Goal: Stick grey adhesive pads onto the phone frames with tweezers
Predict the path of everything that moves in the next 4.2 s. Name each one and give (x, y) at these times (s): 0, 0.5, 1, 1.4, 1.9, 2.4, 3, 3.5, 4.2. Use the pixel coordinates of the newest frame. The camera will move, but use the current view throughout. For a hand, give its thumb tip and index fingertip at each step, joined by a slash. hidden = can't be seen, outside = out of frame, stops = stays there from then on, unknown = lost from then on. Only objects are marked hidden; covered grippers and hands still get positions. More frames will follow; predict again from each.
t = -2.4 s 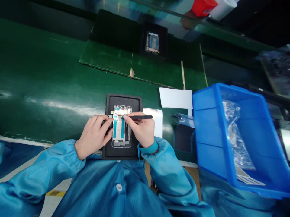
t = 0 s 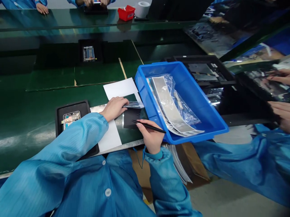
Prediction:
black tweezers: (150, 127) (143, 117) (141, 117) (141, 116) (111, 113) (81, 111) (80, 112) (80, 112) (83, 112)
left hand: (126, 109)/(128, 106) (124, 111)/(124, 111) (123, 113)/(123, 112) (121, 111)/(120, 110) (72, 109)/(75, 105) (67, 125)/(70, 117) (67, 125)/(71, 118) (67, 125)/(72, 118) (66, 127)/(73, 121)
right hand: (138, 123)/(139, 121) (131, 115)/(133, 112) (130, 114)/(131, 112) (130, 113)/(132, 111) (100, 114)/(104, 113) (70, 115)/(75, 115) (71, 116)/(75, 116) (71, 116)/(75, 116) (74, 114)/(78, 113)

